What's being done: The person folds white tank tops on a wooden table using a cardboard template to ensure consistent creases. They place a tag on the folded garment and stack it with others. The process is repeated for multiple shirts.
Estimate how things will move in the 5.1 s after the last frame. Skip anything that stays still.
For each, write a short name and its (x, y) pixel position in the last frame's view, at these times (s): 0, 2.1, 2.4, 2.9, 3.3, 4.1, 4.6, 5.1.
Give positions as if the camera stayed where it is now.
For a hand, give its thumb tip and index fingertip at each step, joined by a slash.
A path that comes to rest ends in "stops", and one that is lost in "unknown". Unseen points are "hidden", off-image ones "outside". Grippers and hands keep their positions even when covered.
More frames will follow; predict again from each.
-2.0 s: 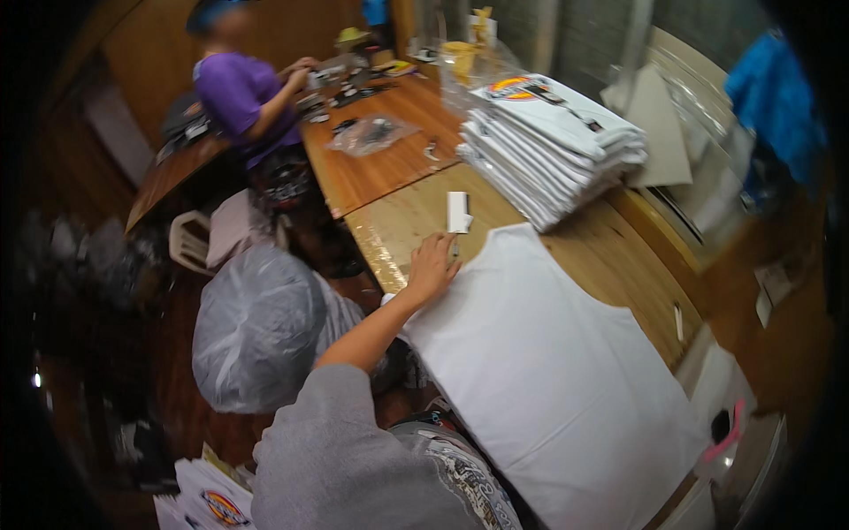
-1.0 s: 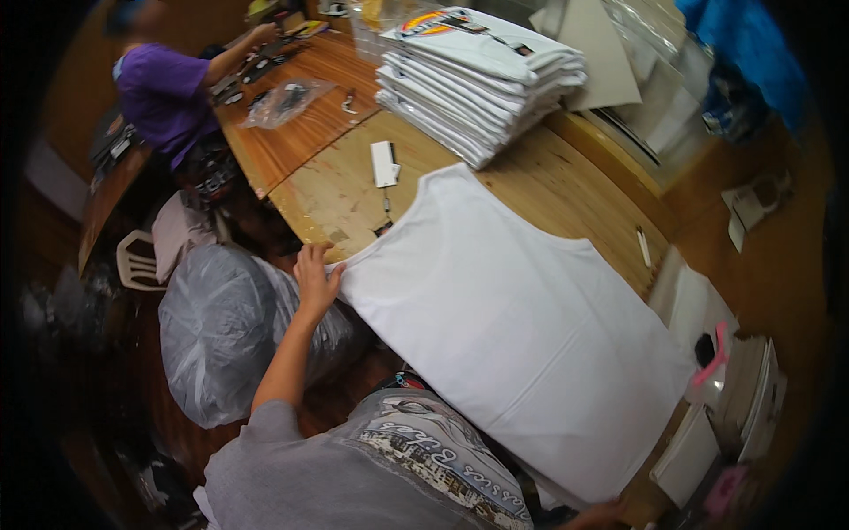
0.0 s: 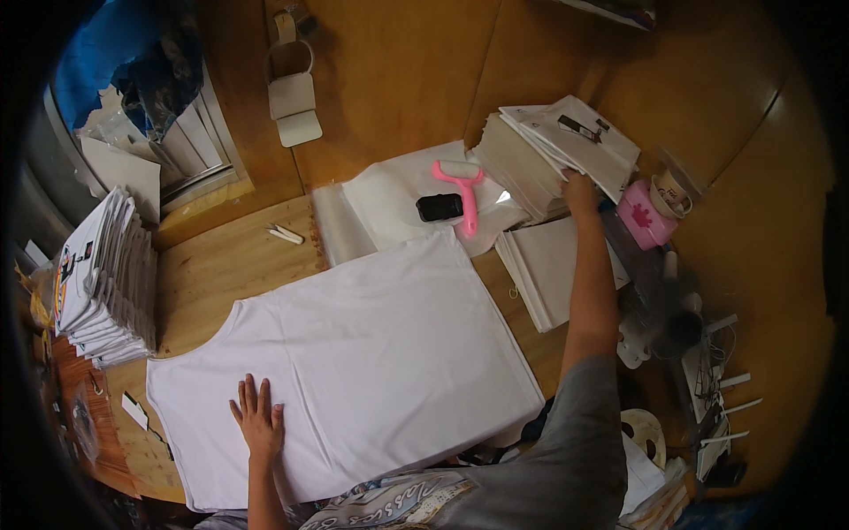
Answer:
white tank top with logo and hang tag: (352, 364) (352, 364) (352, 364) (352, 364) (352, 364) (352, 364) (352, 364) (340, 412)
brown cardboard sheet: hidden (241, 442) (249, 432) (227, 446) (232, 440) (231, 440) (235, 432) (232, 423)
left hand: (277, 407)/(263, 384) (200, 451)/(175, 438) (206, 377)/(190, 360) (279, 431)/(253, 409) (289, 436)/(262, 416) (279, 444)/(258, 424) (258, 457)/(238, 442) (201, 498)/(193, 490)
right hand: (564, 182)/(564, 174) (342, 354)/(340, 325) (444, 289)/(457, 266) (333, 386)/(332, 353) (303, 386)/(312, 363) (285, 362)/(299, 338) (310, 367)/(304, 343) (302, 384)/(297, 358)

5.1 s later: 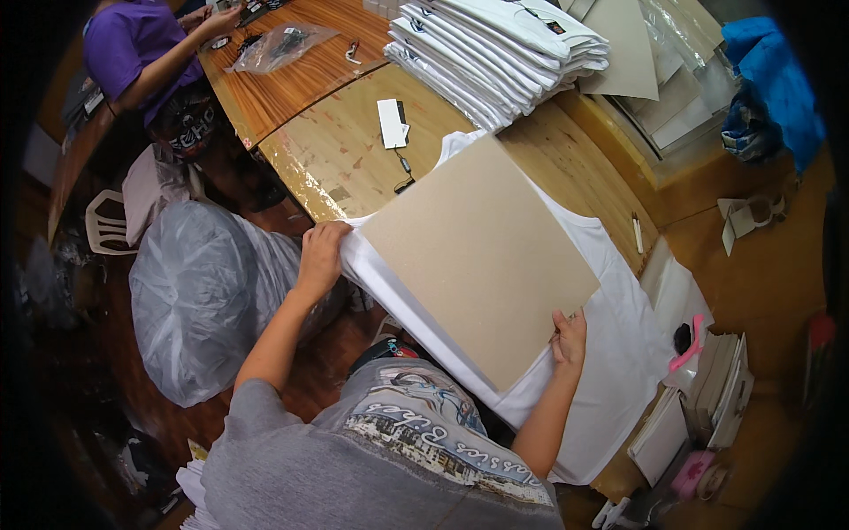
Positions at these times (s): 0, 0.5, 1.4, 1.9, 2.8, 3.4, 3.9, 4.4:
white tank top with logo and hang tag: (557, 358) (538, 355) (532, 355) (548, 329) (534, 337) (532, 348) (536, 349) (541, 350)
brown cardboard sheet: (480, 258) (482, 276) (460, 260) (459, 258) (449, 260) (451, 266) (468, 266) (446, 267)
left hand: (340, 242)/(348, 230) (340, 243)/(346, 227) (458, 280)/(462, 253) (486, 288)/(486, 257) (490, 299)/(505, 298) (490, 310)/(500, 304) (493, 311)/(502, 301) (552, 288)/(565, 288)
right hand: (558, 313)/(569, 296) (561, 322)/(572, 311) (539, 307)/(562, 291) (589, 266)/(598, 247) (602, 330)/(596, 325) (593, 454)/(604, 443) (586, 384)/(607, 372) (615, 436)/(620, 426)

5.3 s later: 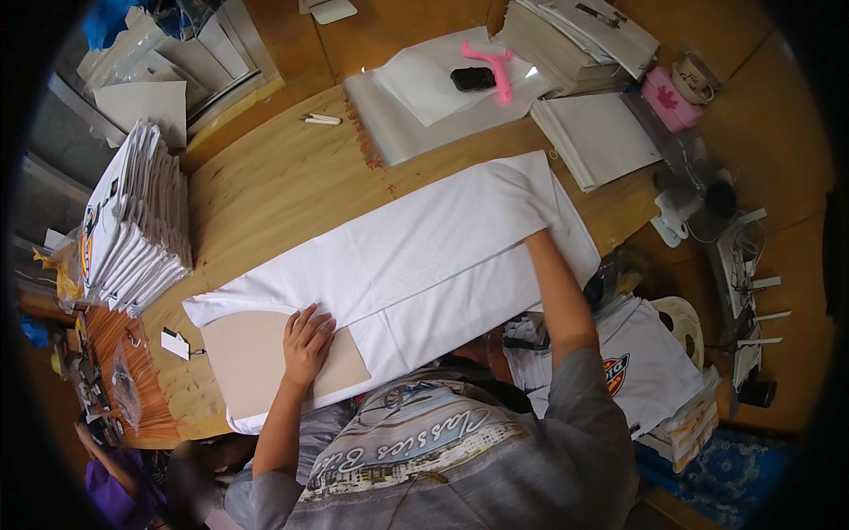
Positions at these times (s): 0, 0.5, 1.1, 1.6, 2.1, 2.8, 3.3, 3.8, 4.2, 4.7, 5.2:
white tank top with logo and hang tag: (398, 278) (408, 271) (395, 281) (392, 286) (346, 294) (351, 296) (399, 279) (411, 297) (400, 283) (393, 278) (407, 276)
left hand: (330, 333)/(332, 323) (331, 332)/(334, 322) (332, 334)/(336, 322) (342, 334)/(331, 318) (216, 312)/(219, 294) (200, 339)/(200, 335) (336, 400)/(342, 395) (326, 400)/(326, 381) (328, 319)/(312, 300) (317, 289)/(304, 283) (320, 298)/(309, 292)
right hand: (483, 191)/(493, 173) (561, 209)/(558, 169) (508, 178)/(519, 157) (545, 187)/(555, 170) (355, 350)/(338, 309) (360, 339)/(346, 306) (570, 296)/(576, 284) (623, 255)/(621, 237) (567, 206)/(572, 196) (541, 169)/(548, 161) (588, 248)/(590, 213)

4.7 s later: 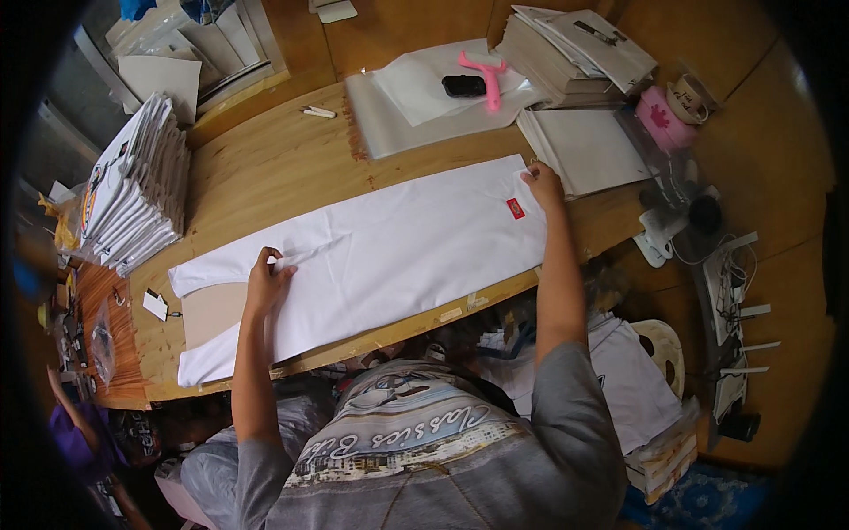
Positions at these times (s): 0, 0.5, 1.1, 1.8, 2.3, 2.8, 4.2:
white tank top with logo and hang tag: (365, 265) (379, 263) (374, 269) (336, 275) (315, 292) (319, 285) (346, 266)
left hand: (292, 266)/(281, 260) (294, 275)/(284, 269) (299, 276)/(290, 267) (297, 265)/(290, 250) (197, 378)/(191, 384) (191, 364)/(190, 370) (446, 226)/(426, 189)
right hand: (523, 176)/(532, 169) (564, 256)/(570, 222) (483, 232)/(496, 201) (344, 305)/(333, 277) (317, 318)/(300, 289) (316, 317)/(298, 289) (481, 281)/(468, 263)

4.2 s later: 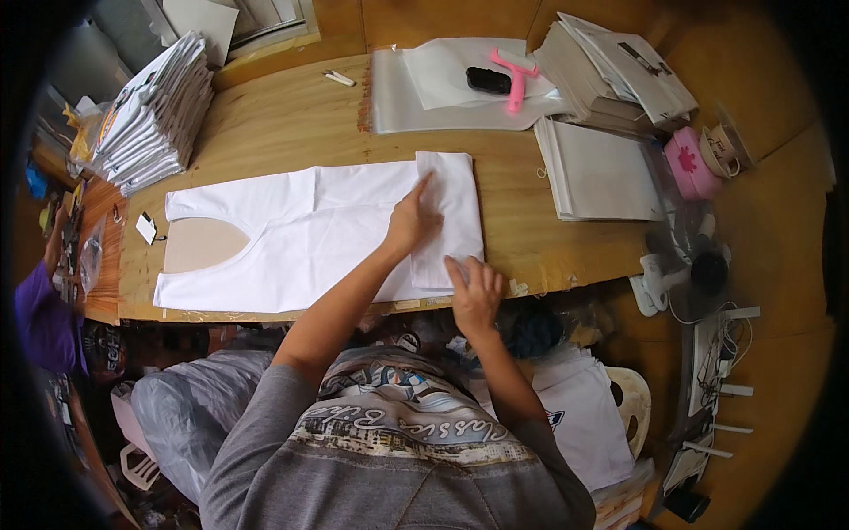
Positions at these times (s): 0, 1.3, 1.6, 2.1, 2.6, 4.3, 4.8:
white tank top with logo and hang tag: (325, 232) (323, 238) (303, 234) (256, 243) (264, 258) (276, 257) (276, 253)
left hand: (435, 217)/(425, 175) (484, 302)/(494, 277) (492, 263)/(497, 244) (205, 271)/(203, 249) (202, 293)/(203, 298) (294, 309)/(288, 265) (293, 299)/(270, 255)
right hand: (455, 281)/(447, 259) (470, 181)/(452, 170) (490, 192)/(476, 178) (289, 87)/(289, 83) (225, 187)/(231, 177) (328, 211)/(320, 190) (308, 190)/(307, 165)

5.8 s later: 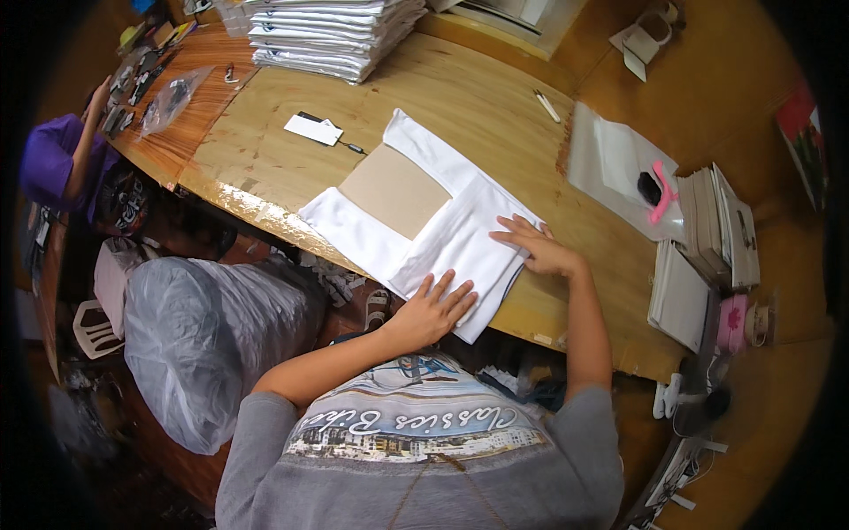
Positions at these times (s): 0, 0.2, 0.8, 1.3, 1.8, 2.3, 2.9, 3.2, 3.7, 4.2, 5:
white tank top with logo and hang tag: (438, 236) (441, 233) (419, 223) (418, 222) (416, 225) (409, 227) (424, 191) (504, 84) (487, 192) (483, 198) (481, 201)
left hand: (455, 318)/(477, 294) (445, 269)/(461, 253) (334, 217)/(334, 221) (367, 242)/(344, 213) (343, 184)/(323, 163) (338, 166)/(323, 171) (356, 105)/(343, 90) (410, 37)/(412, 15) (383, 231)/(390, 223) (400, 186)/(395, 178) (403, 238)/(395, 201)
right hand: (528, 262)/(496, 238) (529, 234)/(516, 205) (418, 129)/(425, 134) (423, 124)/(426, 121) (456, 159)/(463, 141) (440, 129)/(451, 126) (482, 100)/(499, 97) (621, 116)/(632, 104) (528, 298)/(529, 295) (556, 271)/(566, 262) (527, 293)/(547, 272)

